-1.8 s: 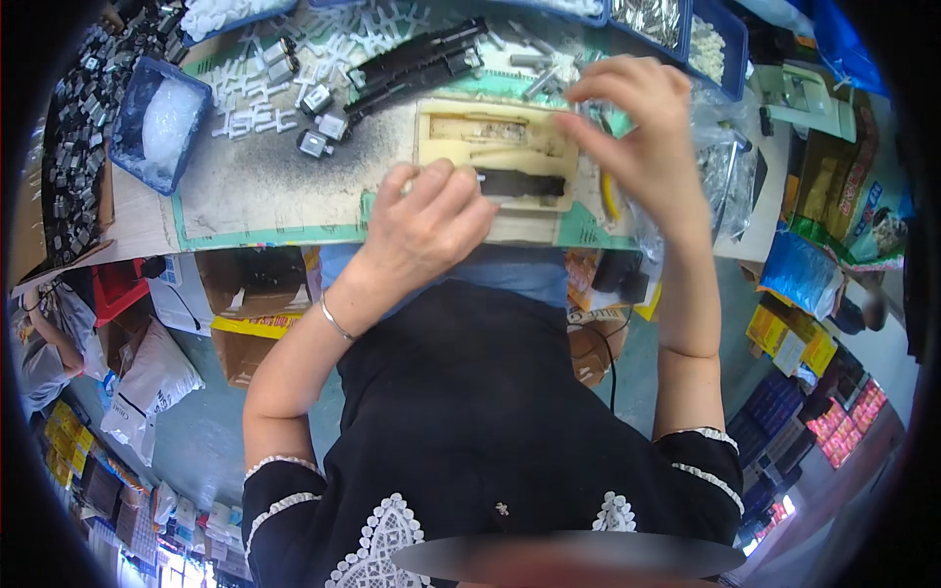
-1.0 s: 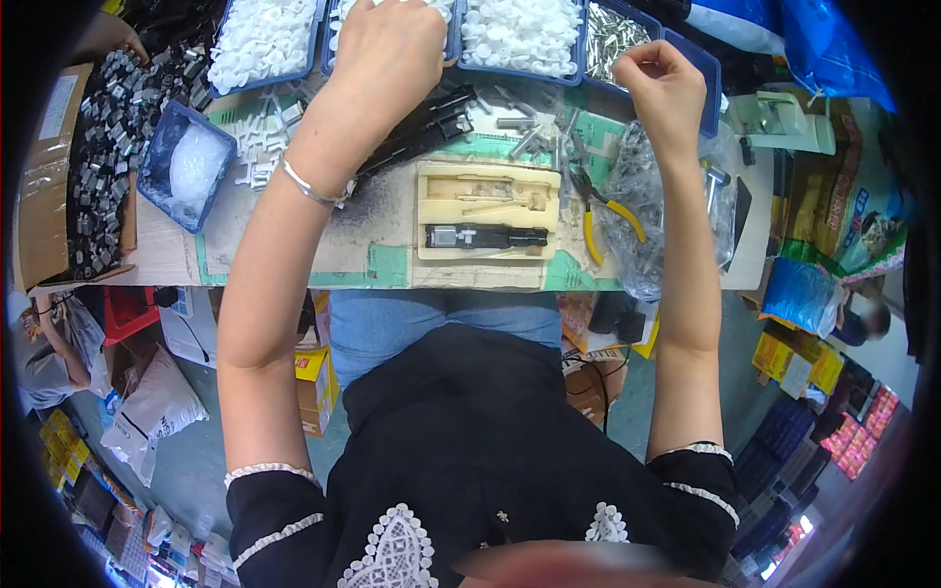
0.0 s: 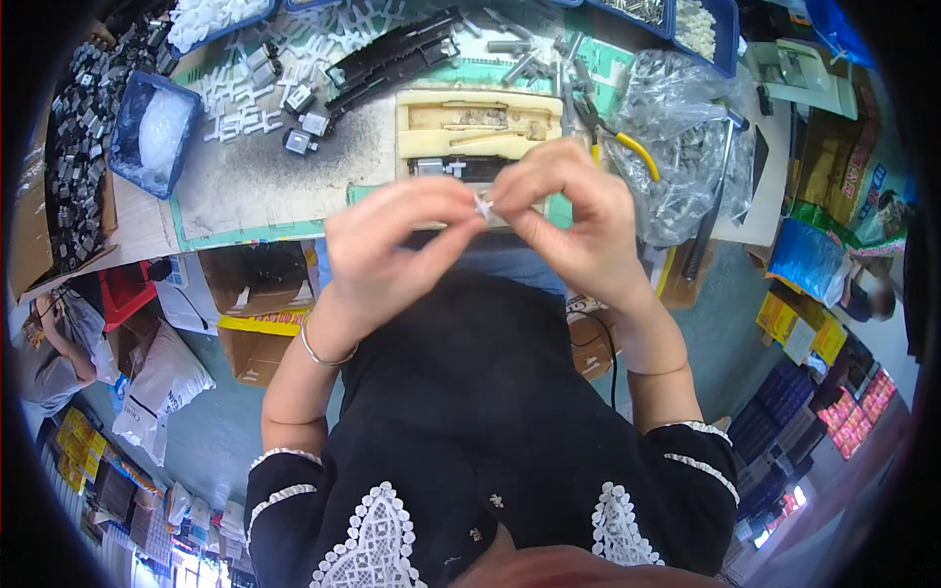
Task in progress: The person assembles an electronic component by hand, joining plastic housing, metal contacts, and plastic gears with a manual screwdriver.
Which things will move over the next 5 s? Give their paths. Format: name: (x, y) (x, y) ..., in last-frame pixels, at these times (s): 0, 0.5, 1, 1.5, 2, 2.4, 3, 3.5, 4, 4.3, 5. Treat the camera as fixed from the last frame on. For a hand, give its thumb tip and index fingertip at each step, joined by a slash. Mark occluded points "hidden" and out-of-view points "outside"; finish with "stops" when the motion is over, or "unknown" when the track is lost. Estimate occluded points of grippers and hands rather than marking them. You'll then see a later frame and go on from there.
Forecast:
small white plastic gear: (484, 207) (472, 180) (468, 175) hidden hidden hidden hidden hidden hidden hidden hidden
thin metal pin: (493, 204) (477, 183) (473, 176) hidden hidden hidden hidden hidden hidden hidden hidden
thin metal pin: hidden hidden hidden hidden hidden hidden hidden (563, 38) (520, 92) (525, 93) (495, 88)
left hand: (469, 219)/(468, 207) (465, 220)/(463, 196) (483, 232)/(477, 187) (450, 196)/(438, 183) (235, 25)/(225, 28) outside/(238, 6) outside (149, 61)/(145, 47) (265, 68)/(254, 64) (169, 41)/(161, 38) outside
right hand: (504, 210)/(509, 207) (493, 191)/(489, 179) (490, 190)/(489, 178) (628, 16)/(630, 7) outside outside outside (587, 45)/(582, 37) (530, 92)/(527, 86) (537, 96)/(533, 91) (509, 95)/(540, 88)

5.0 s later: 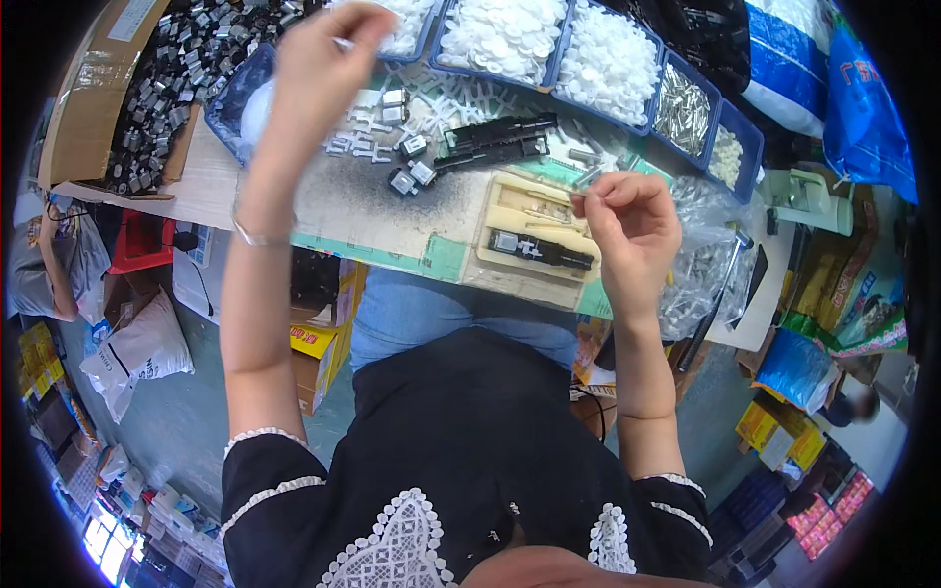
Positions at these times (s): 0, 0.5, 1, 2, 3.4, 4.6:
small white plastic gear: (388, 25) (542, 218) (546, 230) (539, 263) (533, 252) hidden
thin metal pin: (579, 193) (561, 221) (569, 236) (546, 268) hidden hidden
left hand: (388, 29)/(387, 27) (530, 216)/(533, 206) (535, 233)/(538, 222) (532, 274)/(541, 212) (515, 291)/(534, 260) (374, 167)/(377, 152)
right hand: (587, 200)/(611, 202) (569, 230)/(599, 249) (578, 246)/(610, 259) (555, 278)/(558, 260) (550, 265)/(553, 258) (590, 220)/(591, 200)

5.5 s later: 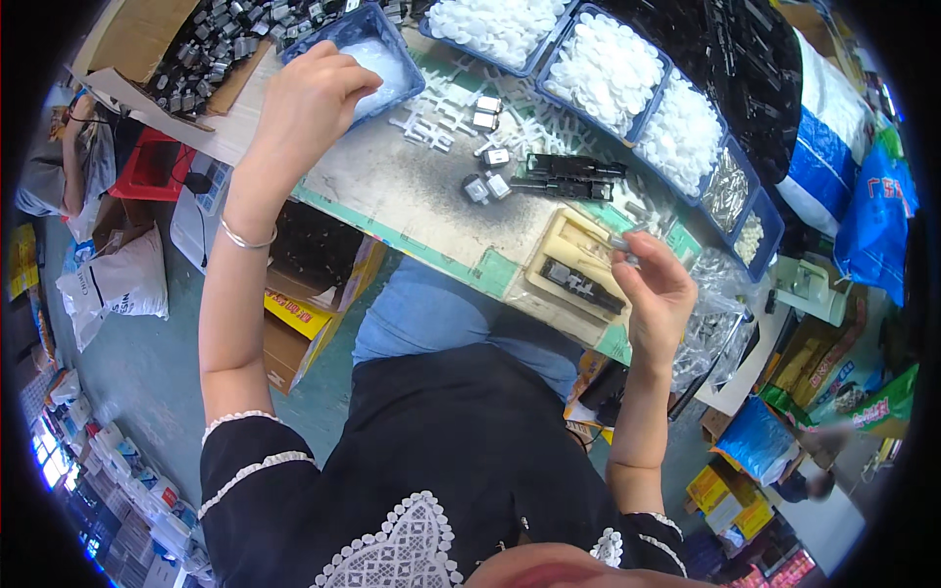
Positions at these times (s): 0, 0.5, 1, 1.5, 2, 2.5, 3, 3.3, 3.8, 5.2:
black plastic housing cover: (563, 187) (563, 187) (563, 187) (563, 187) (563, 187) (563, 187) (590, 205) (629, 305) (603, 297) (609, 297)
small mallet with yellow tip: (718, 345) (718, 345) (718, 345) (718, 345) (718, 345) (718, 345) (718, 345) (718, 345) (718, 345) (662, 348)
white plastic forked shaft: hidden (468, 135) (575, 239) (586, 307) (587, 289) (585, 288) (585, 288) hidden hidden hidden
small grey tube: (619, 243) (626, 247) (607, 257) (601, 317) (599, 299) (599, 298) (610, 301) hidden hidden hidden
left hand: (356, 83)/(366, 73) (457, 135)/(465, 118) (553, 226)/(556, 208) (562, 309)/(573, 288) (554, 298)/(573, 287) (560, 295)/(577, 275) (534, 211)/(542, 205) (575, 322)/(601, 302) (555, 300)/(581, 289) (575, 289)/(573, 281)
right hand: (614, 272)/(631, 239) (619, 281)/(642, 247) (601, 292)/(624, 258) (601, 343)/(618, 322) (599, 323)/(611, 307) (605, 320)/(618, 307) (618, 313)/(630, 302) (610, 327)/(636, 283) (716, 318)/(739, 307) (638, 333)/(663, 302)

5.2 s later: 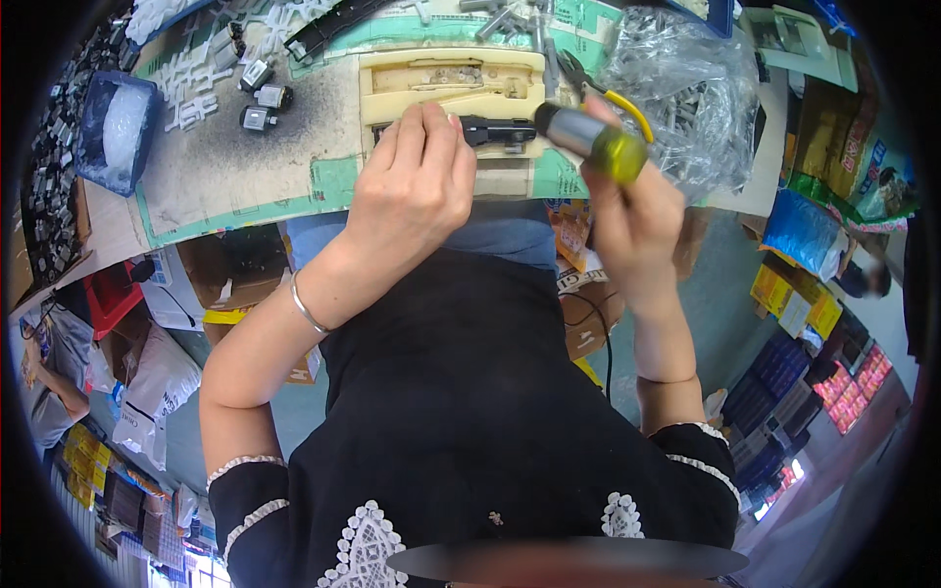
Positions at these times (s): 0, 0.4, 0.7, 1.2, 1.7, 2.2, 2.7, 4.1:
black plastic housing with motor: (488, 137) (488, 137) (488, 137) (488, 137) (488, 137) (488, 137) (446, 93) (390, 203)
black plastic housing cover: (482, 129) (471, 137) (433, 135) (433, 135) (433, 135) (433, 135) (441, 90) (386, 198)
small mallet with yellow tip: (606, 165) (602, 151) (595, 131) (469, 136) (396, 149) (732, 100) (714, 118) (714, 118)
yellow-handled pliers: (595, 91) (595, 91) (595, 91) (595, 91) (595, 91) (595, 91) (588, 99) (679, 162)
left hand: (448, 141)/(439, 134) (446, 150)/(441, 131) (453, 190)/(466, 157) (463, 215)/(459, 221) (463, 222)/(465, 215) (451, 197)/(481, 157) (461, 121)/(448, 62) (372, 122)/(430, 111)
right hand: (565, 156)/(576, 96) (580, 151)/(575, 125) (581, 127)/(576, 123) (466, 142)/(457, 109) (402, 147)/(393, 110) (732, 97)/(739, 95) (598, 119)/(622, 108) (620, 184)/(627, 192)

